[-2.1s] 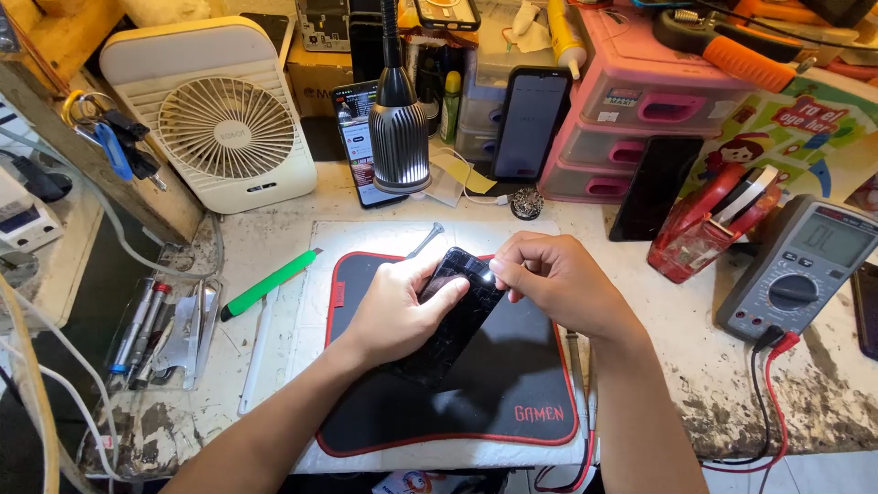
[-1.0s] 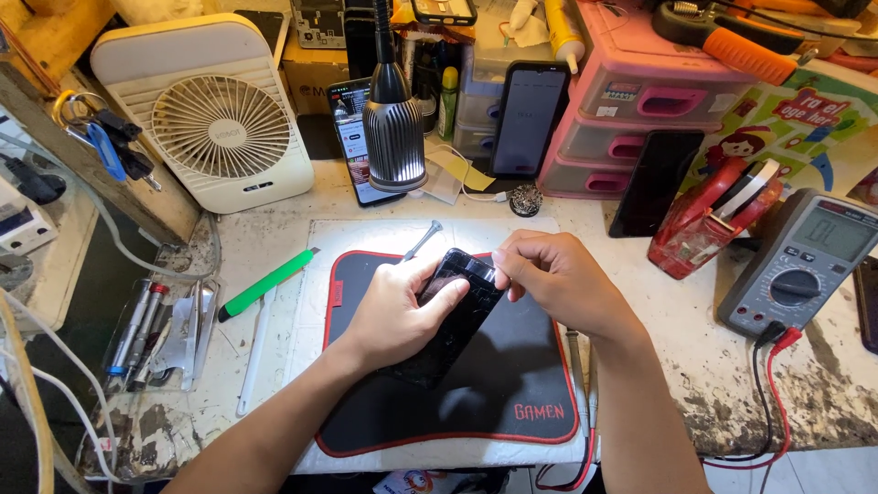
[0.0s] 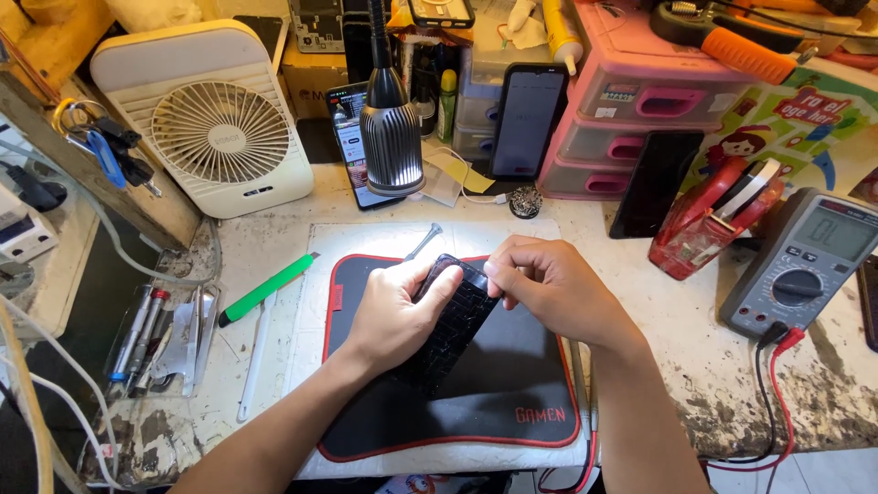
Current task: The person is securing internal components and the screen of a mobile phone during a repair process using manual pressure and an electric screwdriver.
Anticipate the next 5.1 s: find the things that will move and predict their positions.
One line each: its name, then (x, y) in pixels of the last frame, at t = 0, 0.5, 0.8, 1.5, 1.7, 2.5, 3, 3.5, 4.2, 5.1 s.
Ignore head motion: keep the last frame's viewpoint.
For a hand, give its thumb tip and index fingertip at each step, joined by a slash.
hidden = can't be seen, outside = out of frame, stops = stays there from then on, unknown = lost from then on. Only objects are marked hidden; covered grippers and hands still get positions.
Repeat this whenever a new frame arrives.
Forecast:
left hand: (453, 272)/(451, 290) (442, 270)/(453, 273) (441, 270)/(453, 271) (452, 275)/(452, 293) (452, 273)/(452, 295) (448, 266)/(437, 293) (449, 268)/(424, 311) stops

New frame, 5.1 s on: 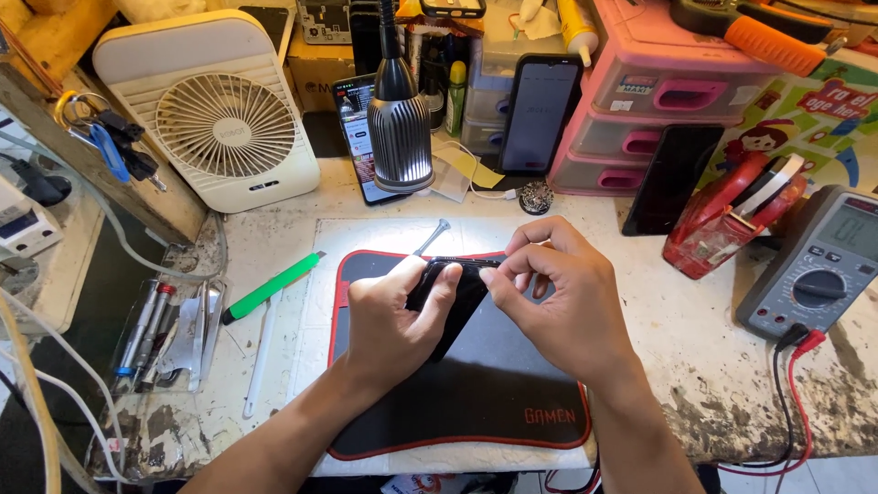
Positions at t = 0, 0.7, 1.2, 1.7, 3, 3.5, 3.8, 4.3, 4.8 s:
black phone with cracked screen: (453, 307) (455, 309) (451, 311) (442, 301) (429, 303) (420, 306) (441, 297) (454, 311) (449, 312)
left hand: (453, 268)/(434, 305) (457, 273)/(437, 309) (445, 260)/(426, 304) (403, 239)/(410, 305) (432, 245)/(423, 288) (443, 254)/(428, 272) (426, 246)/(431, 273) (439, 264)/(439, 286) (430, 254)/(440, 269)
right hand: (487, 274)/(498, 288) (486, 273)/(498, 286) (498, 251)/(514, 271) (461, 291)/(463, 299) (449, 295)/(449, 296) (436, 302)/(449, 308) (455, 275)/(462, 274) (480, 246)/(465, 277) (522, 232)/(458, 279)

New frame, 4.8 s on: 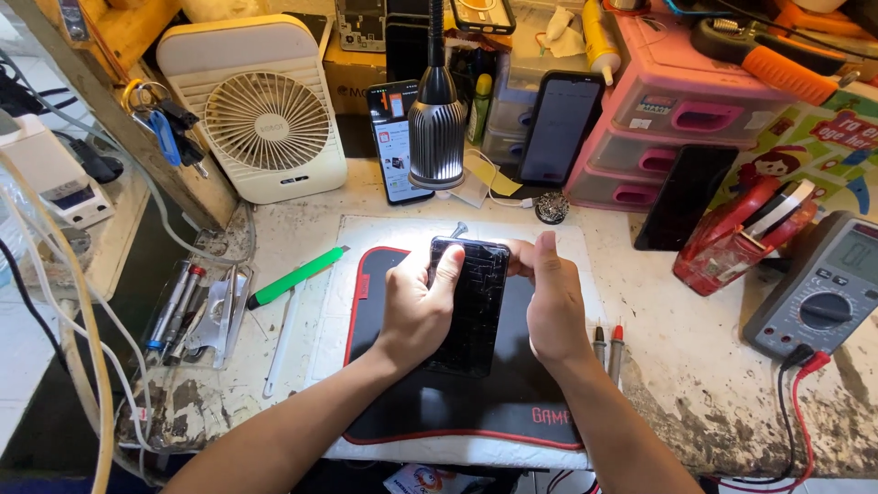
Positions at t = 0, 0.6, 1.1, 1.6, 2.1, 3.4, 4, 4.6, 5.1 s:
black phone with cracked screen: (468, 306) (465, 308) (473, 288) (523, 274) (523, 299) (524, 317) stops
green utility knife: (296, 276) (296, 276) (296, 276) (323, 251) (403, 251) (438, 291) stops
left hand: (452, 251)/(460, 267) (453, 248)/(466, 266) (448, 233)/(453, 270) (318, 263)/(315, 261) (430, 256)/(438, 243) (446, 298)/(460, 293) (449, 300)/(464, 295) stops
right hand: (544, 232)/(479, 274) (498, 250)/(483, 283) (458, 267)/(473, 263) (510, 240)/(508, 222) (502, 278)/(503, 267) (500, 305)/(500, 303) stops

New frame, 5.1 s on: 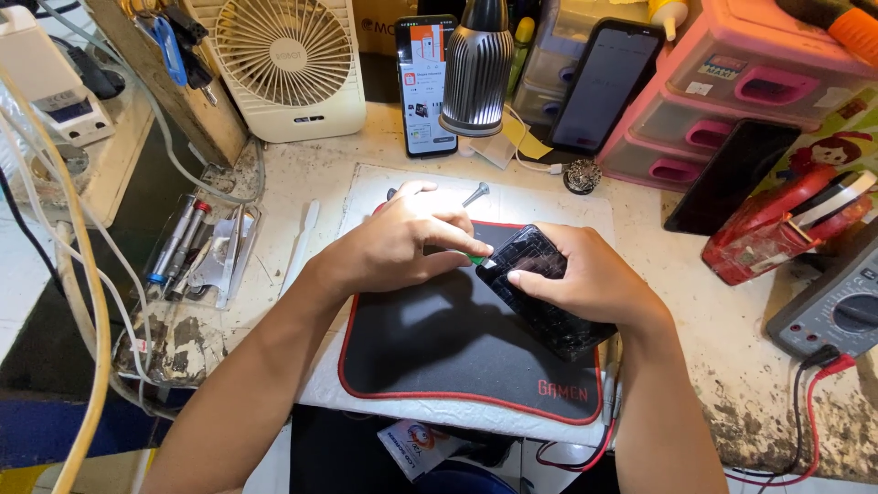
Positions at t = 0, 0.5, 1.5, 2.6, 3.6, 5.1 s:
black phone with cracked screen: (543, 290) (544, 291) (542, 290) (535, 297) (527, 304) (520, 269)
green utility knife: (458, 252) (458, 250) (458, 251) (462, 249) (364, 179) (303, 231)
left hand: (469, 263)/(486, 259) (472, 260)/(490, 256) (473, 263)/(489, 259) (476, 258)/(491, 256) (348, 190)/(351, 198) (472, 193)/(496, 223)
right hand: (519, 275)/(516, 270) (521, 275)/(516, 269) (520, 273)/(516, 269) (505, 284)/(502, 277) (502, 293)/(499, 286) (502, 240)/(502, 229)

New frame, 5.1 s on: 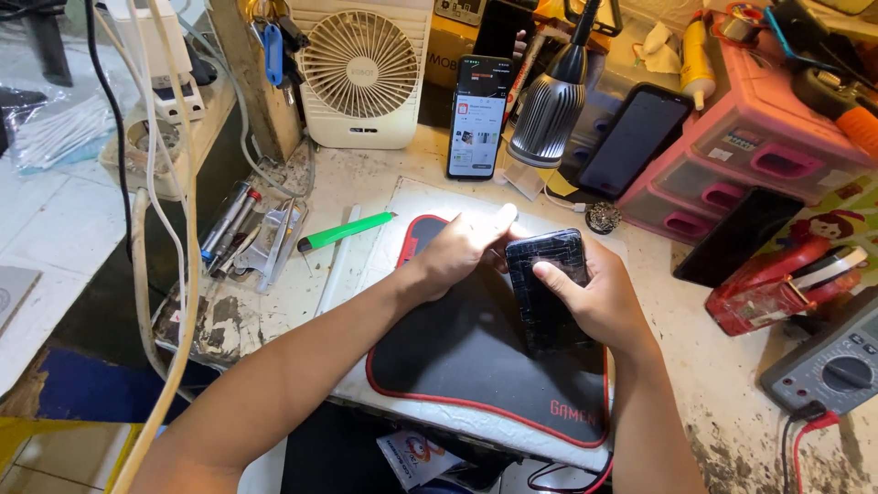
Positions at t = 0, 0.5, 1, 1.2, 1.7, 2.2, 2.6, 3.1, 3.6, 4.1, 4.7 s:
black phone with cracked screen: (551, 291) (552, 278) (540, 277) (540, 278) (543, 273) (545, 268) (542, 273) (538, 273) (543, 259) (546, 267) (553, 264)
left hand: (517, 216)/(534, 246) (521, 227)/(532, 248) (511, 210)/(519, 228) (523, 226)/(521, 240) (517, 219)/(531, 241) (519, 249)/(527, 245) (527, 240)/(536, 245) (523, 227)/(538, 233) (487, 200)/(493, 194) (511, 149)/(508, 98) (535, 136)/(514, 78)
right hand: (539, 262)/(539, 252) (541, 259)/(551, 255) (528, 245)/(548, 249) (526, 252)/(543, 247) (535, 244)/(552, 243) (538, 251)/(556, 250) (536, 258)/(550, 251) (531, 256)/(547, 257) (555, 234)/(562, 259) (554, 242)/(565, 262) (558, 241)/(565, 247)

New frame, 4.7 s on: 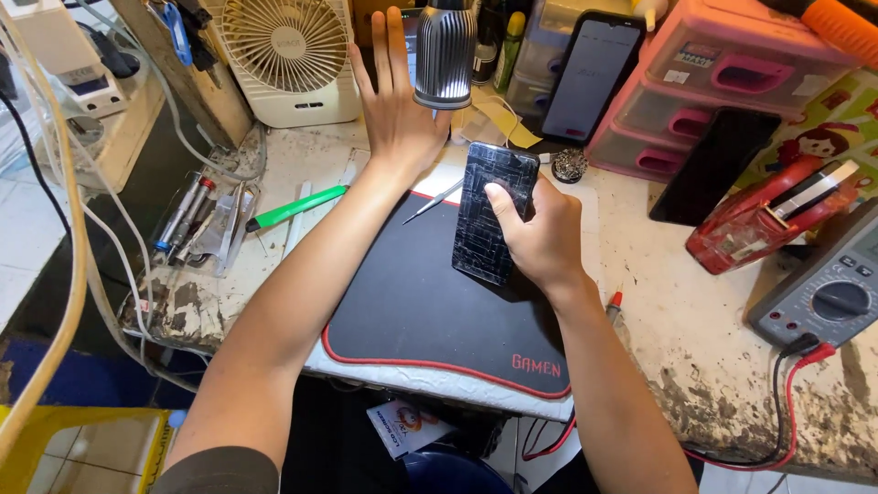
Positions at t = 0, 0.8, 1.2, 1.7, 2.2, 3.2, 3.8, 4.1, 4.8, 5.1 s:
black phone with cracked screen: (492, 214) (511, 209) (496, 215) (494, 216) (495, 217) (491, 203) (472, 195) (466, 210) (474, 226) (471, 221)
small piece of clear tape: hidden hidden hidden hidden (772, 213) (740, 267) (490, 140) (482, 169) (495, 180) (496, 180)
left hand: (469, 84)/(436, 23) (513, 200)/(522, 164) (505, 199)/(513, 187) (506, 204)/(510, 194) (506, 204)/(512, 191) (497, 189)/(501, 161) (472, 155)/(474, 137) (470, 160)/(477, 137) (474, 171)/(493, 152) (474, 173)/(495, 152)
right hand: (492, 189)/(505, 195) (528, 159)/(526, 178) (785, 240)/(809, 243) (777, 205)/(766, 210) (761, 220)/(754, 223) (747, 279)/(743, 279) (494, 157)/(490, 156) (486, 182)/(487, 192) (495, 194)/(492, 210) (497, 192)/(495, 209)

